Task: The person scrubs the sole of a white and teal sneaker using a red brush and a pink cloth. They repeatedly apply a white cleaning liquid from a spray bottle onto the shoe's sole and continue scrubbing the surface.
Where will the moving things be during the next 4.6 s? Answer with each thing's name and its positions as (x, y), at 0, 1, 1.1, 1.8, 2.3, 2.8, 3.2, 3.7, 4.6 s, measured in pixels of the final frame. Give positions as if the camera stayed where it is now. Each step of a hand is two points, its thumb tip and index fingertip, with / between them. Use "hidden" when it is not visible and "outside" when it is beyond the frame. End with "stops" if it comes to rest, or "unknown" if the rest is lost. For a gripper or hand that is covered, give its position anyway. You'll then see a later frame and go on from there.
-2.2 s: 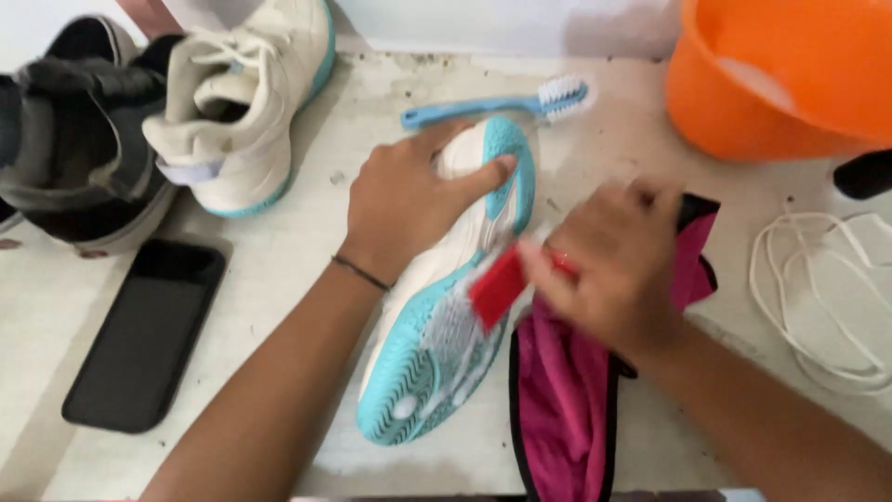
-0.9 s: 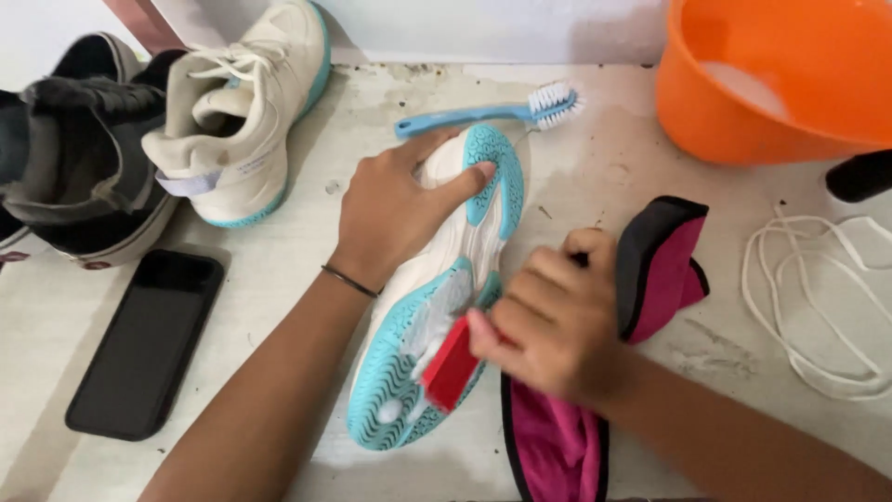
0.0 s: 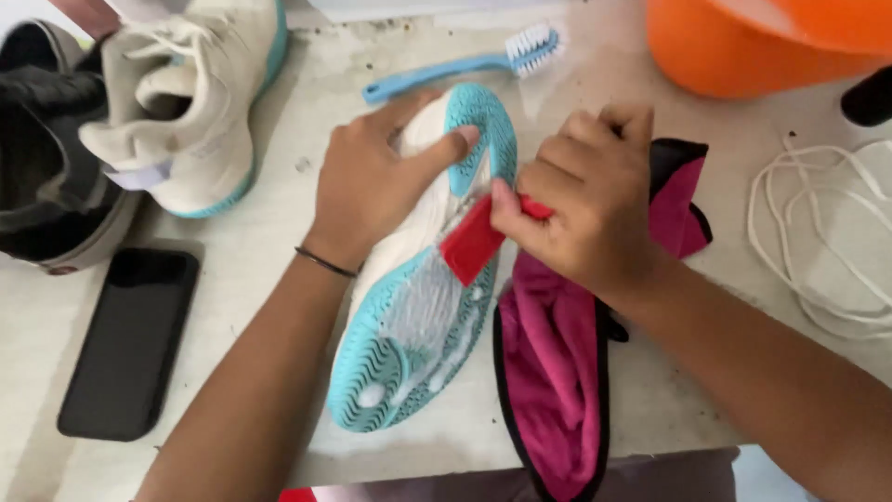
white and teal sneaker: (425, 261) (420, 264) (418, 261) (419, 266) (415, 267) (415, 271) (411, 243) (425, 214) (418, 217)
red scrub brush: (495, 223) (502, 239) (475, 305) (482, 276) (471, 304) (472, 340) (490, 263) (500, 243) (495, 257)
left hand: (468, 133)/(450, 93) (461, 139)/(452, 98) (461, 138)/(458, 101) (475, 148)/(462, 113) (480, 155)/(469, 120) (466, 149)/(459, 114) (434, 119)/(439, 88) (437, 89)/(442, 68) (435, 87)/(436, 61)
right hand: (488, 202)/(526, 239) (501, 214)/(530, 241) (497, 218)/(529, 257) (488, 216)/(528, 244) (477, 227)/(519, 263) (488, 256)/(538, 287) (493, 208)/(529, 251) (502, 198)/(536, 234) (508, 208)/(543, 241)

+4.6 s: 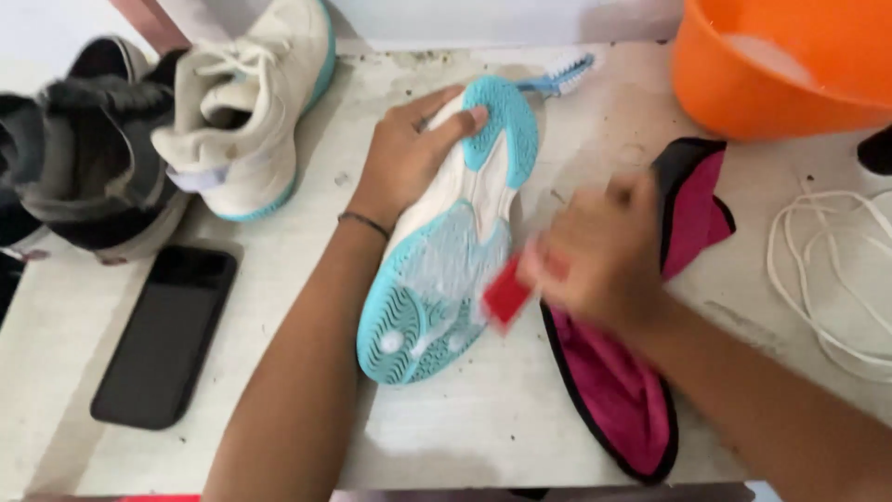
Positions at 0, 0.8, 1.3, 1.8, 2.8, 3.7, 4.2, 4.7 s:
white and teal sneaker: (452, 234) (452, 234) (447, 233) (448, 231) (465, 234) stops
red scrub brush: (525, 276) (542, 248) (540, 247) (505, 301) (486, 356) (509, 300) (517, 287) (514, 300)
left hand: (479, 116)/(479, 92) (479, 111)/(475, 90) (480, 108)/(465, 87) (478, 109)/(471, 92) (497, 107)/(448, 86) (511, 116)/(450, 94) (509, 111)/(452, 90) (500, 110)/(446, 91)
right hand: (540, 231)/(573, 264) (553, 221)/(573, 249) (553, 219)/(577, 249) (523, 252)/(552, 289) (506, 298)/(543, 344) (540, 255)/(569, 303) (552, 236)/(576, 281) (550, 246)/(570, 285)

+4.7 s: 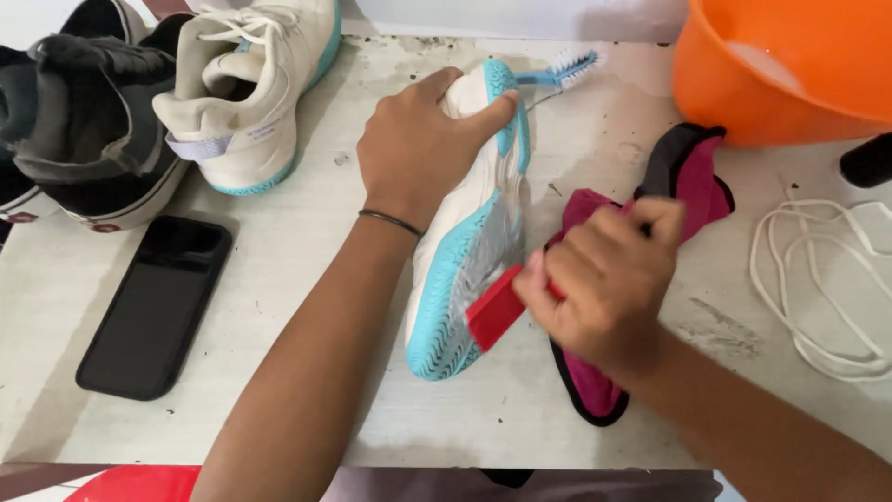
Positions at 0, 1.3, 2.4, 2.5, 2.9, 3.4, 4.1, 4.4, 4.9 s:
white and teal sneaker: (471, 223) (446, 224) (421, 228) (420, 230) (419, 229) (426, 227) (424, 226) (419, 232) (406, 222)
red scrub brush: (517, 290) (622, 233) (488, 316) (506, 276) (496, 306) (511, 266) (488, 308) (508, 261) (601, 181)
left hand: (514, 101)/(458, 80) (457, 87)/(454, 69) (442, 95)/(427, 80) (441, 95)/(428, 83) (440, 97)/(418, 82) (459, 100)/(415, 82) (475, 94)/(418, 76) (448, 85)/(423, 70) (422, 79)/(415, 66)
right hand: (556, 238)/(573, 278) (636, 180)/(660, 239) (499, 327)/(497, 306) (511, 293)/(506, 274) (504, 333)/(501, 316) (515, 315)/(508, 293) (492, 327)/(487, 316) (514, 281)/(514, 268) (601, 191)/(602, 170)

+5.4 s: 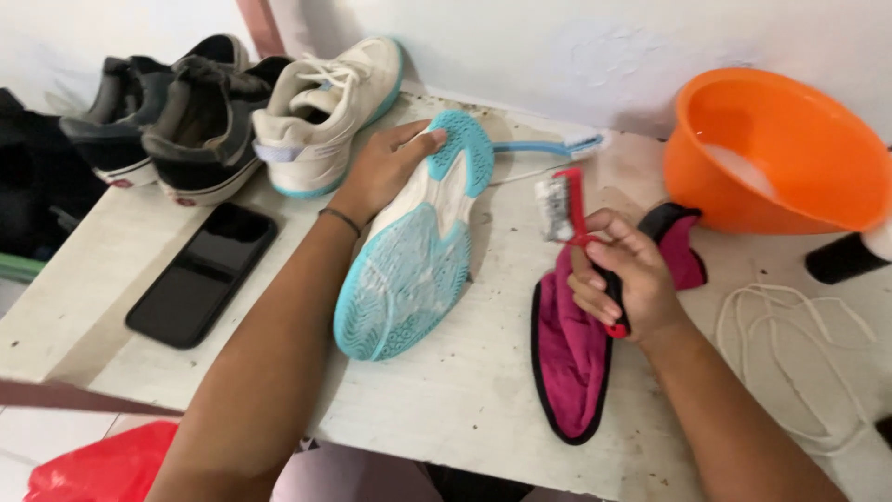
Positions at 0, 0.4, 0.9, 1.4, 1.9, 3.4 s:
red scrub brush: (584, 243) (568, 228) (550, 244) (503, 289) (507, 282) (496, 298)
left hand: (447, 127)/(451, 119) (447, 132)/(451, 121) (439, 125)/(449, 120) (452, 132)/(456, 123) (450, 139)/(452, 131) (447, 137)/(449, 151)
right hand: (592, 241)/(582, 221) (572, 239)/(565, 218) (555, 260)/(556, 237) (503, 291)/(501, 272) (506, 311)/(500, 284) (492, 331)/(486, 307)

